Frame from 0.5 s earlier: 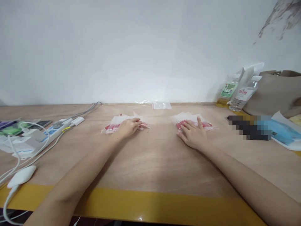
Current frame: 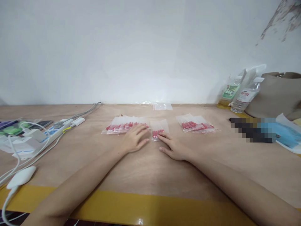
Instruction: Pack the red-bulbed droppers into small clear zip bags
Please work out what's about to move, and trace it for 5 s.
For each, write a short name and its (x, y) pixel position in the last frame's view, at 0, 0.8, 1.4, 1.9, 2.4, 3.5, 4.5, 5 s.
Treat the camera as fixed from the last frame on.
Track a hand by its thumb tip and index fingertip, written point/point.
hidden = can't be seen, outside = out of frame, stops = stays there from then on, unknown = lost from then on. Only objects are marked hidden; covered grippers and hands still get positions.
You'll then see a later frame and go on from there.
clear zip bag of red-bulbed droppers: (159, 130) (159, 130) (160, 132) (159, 133) (160, 130) (168, 130) (183, 124) (161, 127)
clear zip bag of red-bulbed droppers: (140, 122) (140, 122) (140, 122) (140, 122) (140, 122) (140, 122) (150, 123) (144, 125)
left hand: (148, 140)/(150, 130) (154, 142)/(157, 139) (152, 140)/(154, 141) (156, 141)/(158, 139) (164, 140)/(164, 141) (139, 140)/(140, 139) (147, 131)/(150, 127) (152, 141)/(156, 133)
right hand: (161, 148)/(157, 136) (170, 137)/(170, 138) (171, 138)/(171, 141) (169, 140)/(168, 141) (167, 140)/(166, 141) (182, 134)/(181, 136) (179, 134)/(177, 128) (164, 140)/(159, 130)

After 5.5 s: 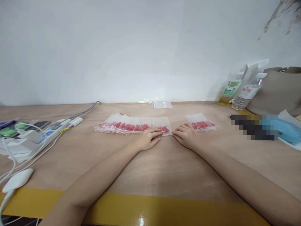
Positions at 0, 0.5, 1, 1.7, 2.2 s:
clear zip bag of red-bulbed droppers: (162, 126) (163, 127) (162, 127) (162, 127) (172, 128)
left hand: (160, 138)/(164, 133) (157, 137)/(156, 137) (167, 136)/(168, 134) (163, 134)/(164, 135) (133, 132)/(134, 132)
right hand: (174, 133)/(173, 135) (175, 132)/(175, 134) (171, 133)/(172, 136) (172, 134)/(172, 136) (185, 128)/(186, 131)

